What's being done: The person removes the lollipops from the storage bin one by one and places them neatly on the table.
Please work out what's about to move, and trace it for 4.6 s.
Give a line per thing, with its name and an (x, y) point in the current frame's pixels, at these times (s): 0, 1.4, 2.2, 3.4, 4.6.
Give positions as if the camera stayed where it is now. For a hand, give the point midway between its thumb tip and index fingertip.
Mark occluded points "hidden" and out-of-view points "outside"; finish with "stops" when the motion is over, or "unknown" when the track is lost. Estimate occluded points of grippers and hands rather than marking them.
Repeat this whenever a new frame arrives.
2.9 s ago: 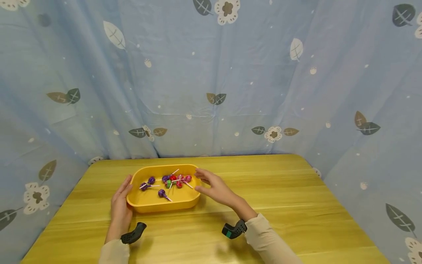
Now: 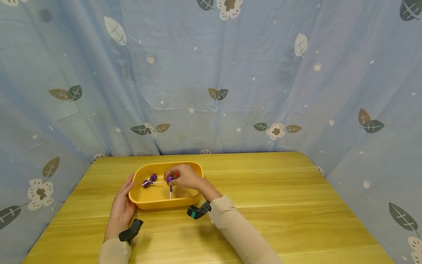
purple lollipop: (170, 182) (207, 172) (226, 184) (223, 189) (223, 189)
right hand: (164, 182) (203, 172) (222, 185) (223, 191) (223, 190)

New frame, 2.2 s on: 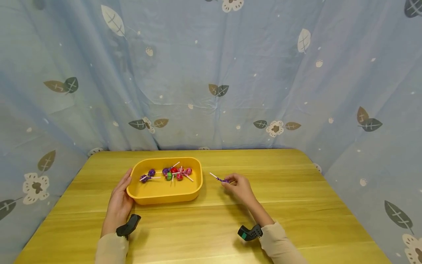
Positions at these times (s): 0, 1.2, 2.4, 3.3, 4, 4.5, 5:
right hand: (221, 182) (222, 188) (222, 187) (201, 173) (167, 164) (153, 165) (147, 169)

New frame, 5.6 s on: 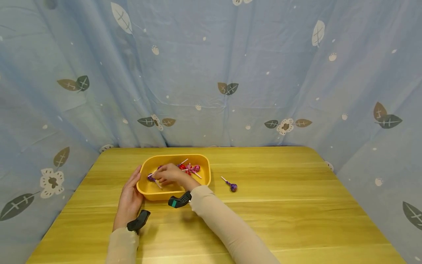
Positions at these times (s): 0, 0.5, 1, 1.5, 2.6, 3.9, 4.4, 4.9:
purple lollipop: (152, 178) (150, 179) (150, 183) (151, 185) (170, 173) (210, 171) (225, 167) (239, 167)
right hand: (150, 177) (147, 178) (147, 183) (146, 185) (167, 169) (210, 169) (225, 166) (238, 165)

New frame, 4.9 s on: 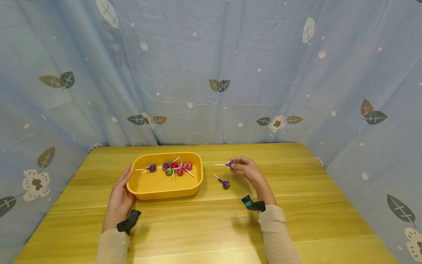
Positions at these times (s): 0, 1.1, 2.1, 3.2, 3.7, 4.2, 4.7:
purple lollipop: (231, 164) (232, 180) stops
right hand: (230, 163) (230, 177) (229, 179) (230, 177) (231, 171) (224, 159) (208, 158)

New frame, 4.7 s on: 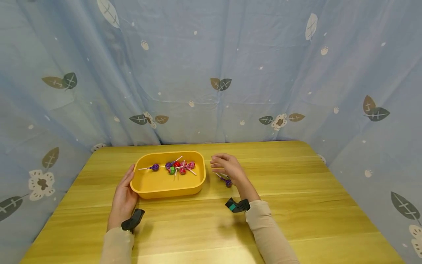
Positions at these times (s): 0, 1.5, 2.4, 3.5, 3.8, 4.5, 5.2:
right hand: (210, 157) (171, 156) (171, 162) (166, 172) (166, 174) (163, 167) (166, 160)

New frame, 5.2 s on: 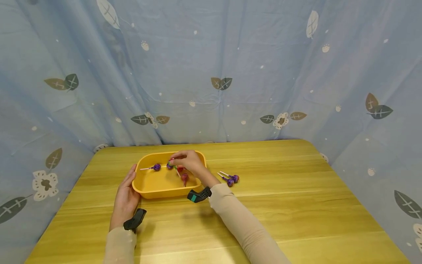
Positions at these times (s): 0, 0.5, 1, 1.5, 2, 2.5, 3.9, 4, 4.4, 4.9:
green lollipop: (171, 164) (177, 163) (186, 164) (195, 164) (202, 162) (215, 156) (241, 162) (240, 162) (239, 167) (238, 170)
right hand: (168, 160) (173, 158) (184, 159) (193, 160) (201, 157) (215, 152) (242, 159) (242, 160) (240, 165) (239, 168)

